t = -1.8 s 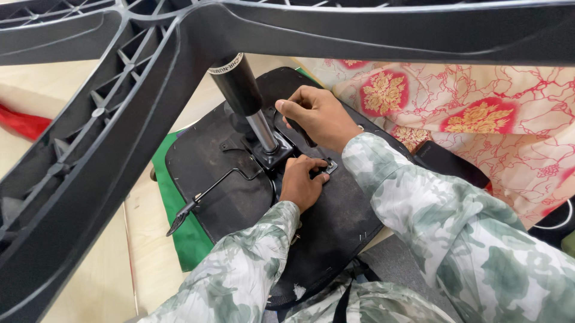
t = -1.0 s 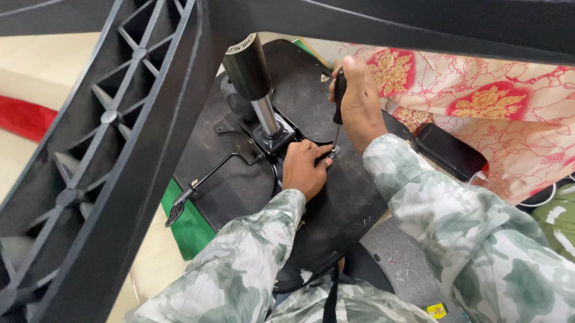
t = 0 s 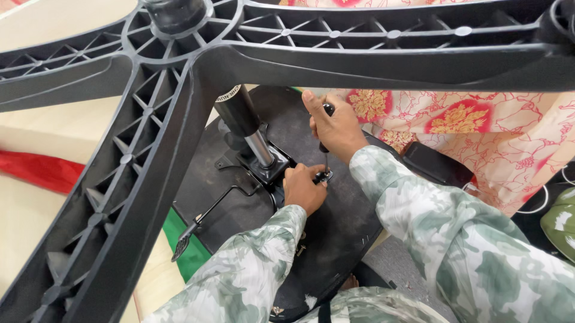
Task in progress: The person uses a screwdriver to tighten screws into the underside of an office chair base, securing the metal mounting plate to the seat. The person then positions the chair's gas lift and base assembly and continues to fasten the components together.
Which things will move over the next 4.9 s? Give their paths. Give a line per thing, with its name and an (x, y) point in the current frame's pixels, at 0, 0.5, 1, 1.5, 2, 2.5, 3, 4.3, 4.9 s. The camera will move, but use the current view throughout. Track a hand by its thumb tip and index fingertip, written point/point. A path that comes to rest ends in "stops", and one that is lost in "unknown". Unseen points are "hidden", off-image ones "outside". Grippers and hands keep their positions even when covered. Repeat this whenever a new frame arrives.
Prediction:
black-handled screwdriver: (324, 144) (318, 144) (317, 131) (325, 139) (330, 143) (328, 140) (332, 143) (323, 145) (326, 148)
left hand: (325, 183)/(325, 169) (332, 178)/(326, 169) (333, 175)/(329, 169) (333, 174)/(330, 170) (335, 178)/(332, 169) (336, 179)/(333, 169) (337, 180)/(334, 170) stops
right hand: (310, 94)/(312, 118) (296, 114)/(306, 127) (290, 111)/(302, 136) (308, 105)/(307, 118) (309, 107)/(299, 118) (312, 101)/(307, 119) (306, 111)/(304, 121) (294, 109)/(301, 130) (303, 122)/(313, 125)

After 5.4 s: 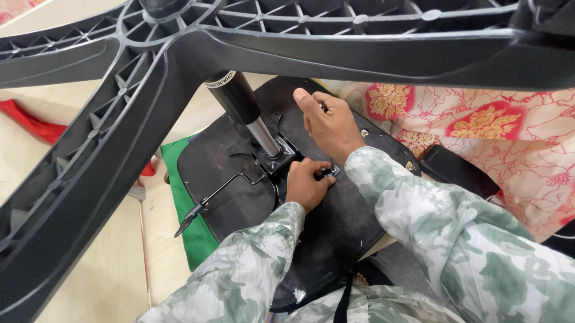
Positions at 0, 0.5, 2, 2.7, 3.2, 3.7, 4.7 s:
black-handled screwdriver: (327, 135) (325, 140) (322, 142) (326, 138) (337, 136) (327, 139) (328, 118)
right hand: (300, 96)/(310, 126) (315, 106)/(311, 120) (302, 107)/(305, 115) (317, 100)/(312, 111) (327, 98)/(326, 108) (326, 97)/(318, 110) (312, 88)/(312, 119)

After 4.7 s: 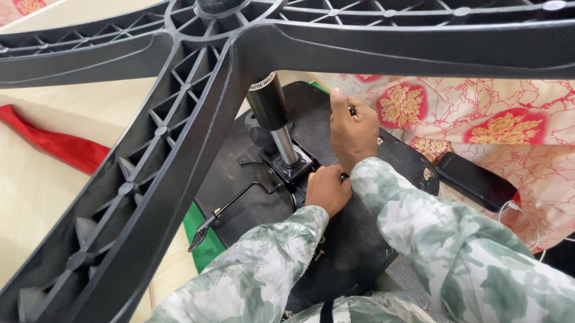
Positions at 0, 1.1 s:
black-handled screwdriver: (350, 121) (353, 137)
right hand: (336, 91)/(333, 121) (362, 87)/(349, 105)

